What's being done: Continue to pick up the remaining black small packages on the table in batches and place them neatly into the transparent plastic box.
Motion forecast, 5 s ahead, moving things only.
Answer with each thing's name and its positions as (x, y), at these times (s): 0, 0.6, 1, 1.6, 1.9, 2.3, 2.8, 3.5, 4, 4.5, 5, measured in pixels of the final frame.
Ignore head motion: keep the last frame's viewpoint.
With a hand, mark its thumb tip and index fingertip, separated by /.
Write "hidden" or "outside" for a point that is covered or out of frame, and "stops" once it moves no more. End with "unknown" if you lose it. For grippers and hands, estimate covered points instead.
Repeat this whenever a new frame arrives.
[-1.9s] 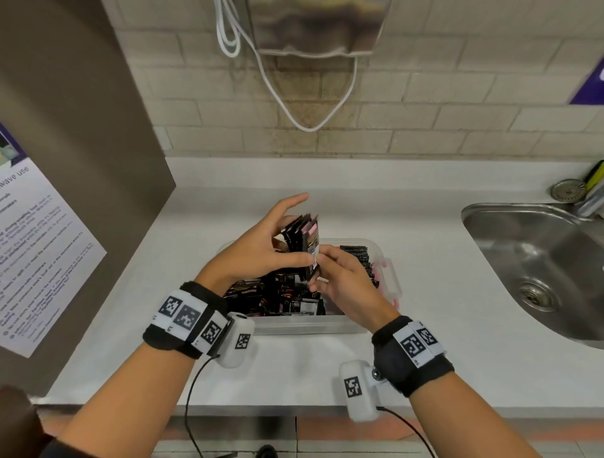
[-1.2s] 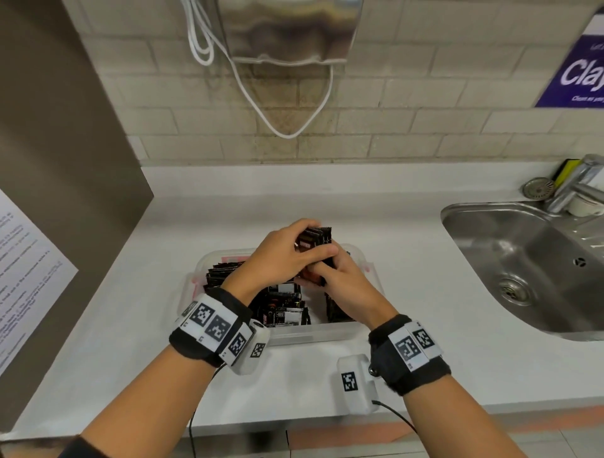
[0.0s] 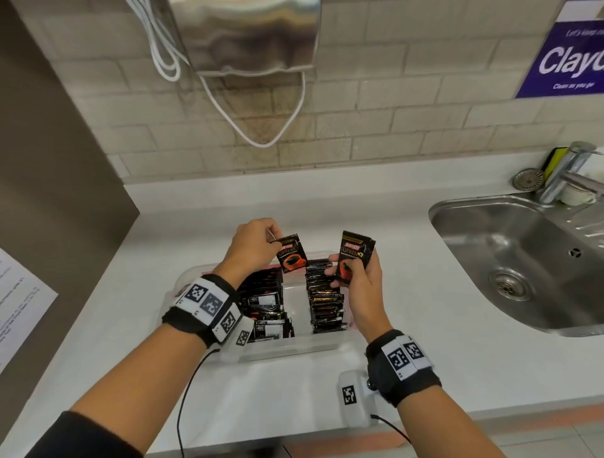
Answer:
stack of black coffee sachets: (355, 254) (347, 257) (349, 258) (351, 259) (335, 262) (334, 261) (350, 259) stops
black coffee sachet: (291, 253) (292, 265) (296, 271) (297, 272) (297, 272) (292, 273) (296, 282) (290, 267) hidden hidden hidden
black coffee sachet: hidden hidden hidden hidden hidden hidden hidden hidden hidden (328, 270) (287, 255)
left hand: (278, 244)/(282, 241) (277, 253)/(286, 252) (277, 259)/(283, 251) (279, 258)/(285, 257) (289, 265)/(283, 253) (275, 258)/(287, 246) (313, 271)/(307, 268) (301, 311)/(301, 310) (303, 273)/(307, 279) (323, 254)/(323, 242) (280, 243)/(283, 234)
right hand: (349, 259)/(344, 245) (344, 265)/(339, 252) (344, 266)/(341, 254) (347, 267)/(344, 255) (334, 270)/(326, 257) (333, 268)/(325, 258) (346, 266)/(340, 255) (347, 266)/(342, 256) (345, 270)/(342, 260) (340, 269)/(337, 257) (354, 265)/(346, 257)

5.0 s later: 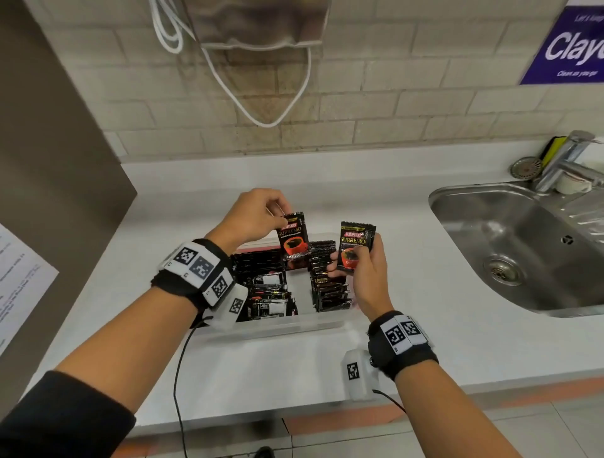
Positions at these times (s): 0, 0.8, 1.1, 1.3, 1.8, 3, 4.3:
stack of black coffee sachets: (356, 244) (351, 245) (349, 244) (346, 243) (353, 244) (349, 245) (298, 237)
black coffee sachet: (293, 234) (297, 257) (298, 256) (296, 258) (296, 258) hidden hidden
black coffee sachet: hidden hidden hidden (340, 243) (324, 242) (298, 257) (297, 266)
left hand: (286, 223)/(290, 214) (283, 242)/(293, 240) (283, 239)/(293, 237) (320, 221)/(318, 223) (316, 228)/(320, 216) (280, 244)/(289, 240) (291, 229)/(291, 221)
right hand: (359, 246)/(351, 238) (355, 248)/(347, 240) (349, 248)/(346, 243) (345, 248)/(344, 241) (348, 244)/(347, 240) (353, 247)/(345, 241) (330, 258)/(326, 236)

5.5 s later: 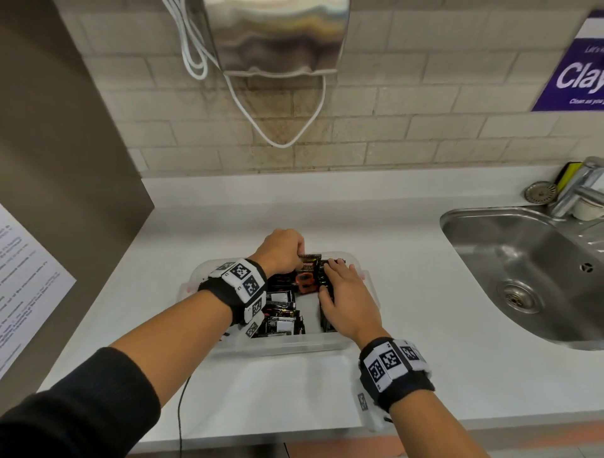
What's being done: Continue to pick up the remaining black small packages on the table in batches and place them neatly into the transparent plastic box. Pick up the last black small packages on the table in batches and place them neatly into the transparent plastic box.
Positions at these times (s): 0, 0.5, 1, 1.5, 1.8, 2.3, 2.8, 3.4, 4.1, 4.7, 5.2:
bundle of black coffee sachets: hidden hidden hidden hidden hidden hidden hidden (279, 279) (284, 279) (282, 281) (277, 244)
left hand: (300, 263)/(301, 258) (305, 269)/(295, 267) (295, 258)/(301, 264) (300, 254)/(303, 255) (275, 278)/(280, 272) (268, 293)/(275, 280) (266, 281)/(275, 274) (275, 290)/(278, 273) (271, 297)/(270, 283) (273, 293)/(280, 276) (277, 264)/(279, 242)
right hand: (321, 283)/(323, 262) (299, 306)/(299, 289) (296, 310)/(301, 290) (293, 314)/(300, 288) (295, 307)/(299, 290) (284, 294)/(290, 281) (282, 298)/(288, 295) (284, 296)/(285, 293) (280, 301)/(283, 289) (281, 303)/(283, 294) (283, 296)/(292, 265)

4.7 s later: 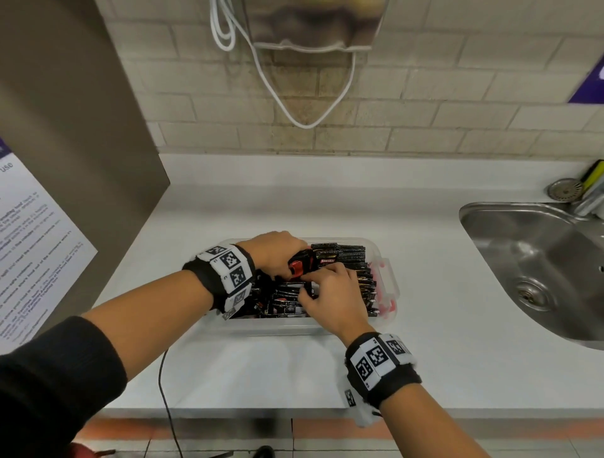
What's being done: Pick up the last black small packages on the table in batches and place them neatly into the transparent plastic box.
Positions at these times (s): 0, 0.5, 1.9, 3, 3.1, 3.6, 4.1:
bundle of black coffee sachets: (302, 263) (301, 226) (344, 241) (415, 219) (417, 222) (399, 241) (398, 250)
left hand: (293, 275)/(300, 259) (300, 246)/(303, 224) (356, 254)/(350, 232) (417, 229)/(419, 208) (416, 241)/(424, 208) (388, 217)/(394, 217) (322, 228)/(322, 222)
right hand: (301, 285)/(302, 277) (304, 278)/(314, 248) (350, 256)/(349, 215) (406, 205)/(405, 208) (407, 206)/(409, 207) (377, 239)/(395, 219) (375, 246)/(393, 236)

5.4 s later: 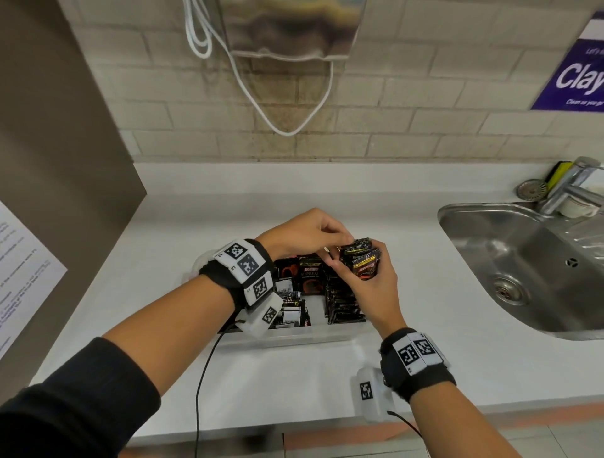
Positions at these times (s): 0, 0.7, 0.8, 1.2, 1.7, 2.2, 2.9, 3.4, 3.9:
black coffee sachet: hidden (308, 251) (306, 255) (310, 275) (314, 276) (311, 279) (311, 279) hidden hidden
black coffee sachet: hidden hidden hidden hidden hidden (358, 253) (344, 251) (309, 268) (312, 282)
left hand: (349, 239)/(354, 245) (303, 232)/(305, 232) (301, 238)/(304, 236) (307, 259)/(311, 257) (306, 267)/(309, 265) (339, 230)/(332, 241) (332, 239)/(336, 237) (299, 251)/(304, 248) (298, 262)/(304, 264)
right hand: (336, 262)/(357, 242) (345, 257)/(361, 248) (344, 257)/(361, 248) (342, 258)/(360, 249) (341, 258)/(359, 250) (338, 260)/(357, 247) (338, 262)/(357, 247) (339, 262)/(357, 254) (338, 262)/(357, 255)

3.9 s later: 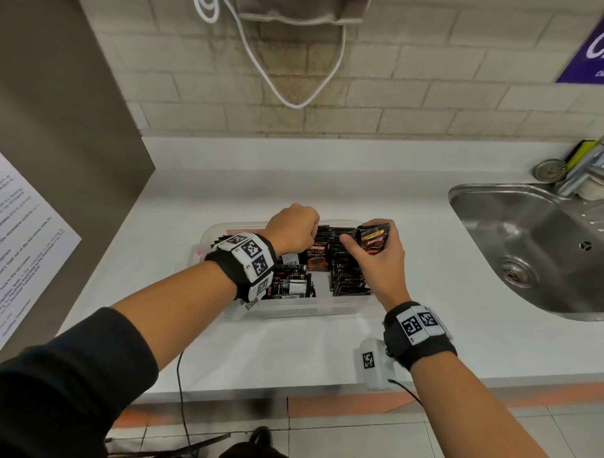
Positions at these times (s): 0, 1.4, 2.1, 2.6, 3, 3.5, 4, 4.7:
black coffee sachet: hidden hidden (318, 233) (321, 256) (321, 259) stops
left hand: (304, 237)/(310, 239) (347, 218)/(354, 223) (305, 215)/(310, 218) (315, 248)/(318, 246) (315, 245)/(313, 240) (315, 244)/(313, 238) (342, 205)/(329, 219) (353, 218)/(355, 220)
right hand: (345, 236)/(364, 229) (340, 238)/(367, 206) (346, 235)/(363, 230) (344, 234)/(362, 232) (342, 234)/(361, 232) (342, 236)/(361, 231) (343, 238)/(360, 226) (339, 238)/(370, 220)

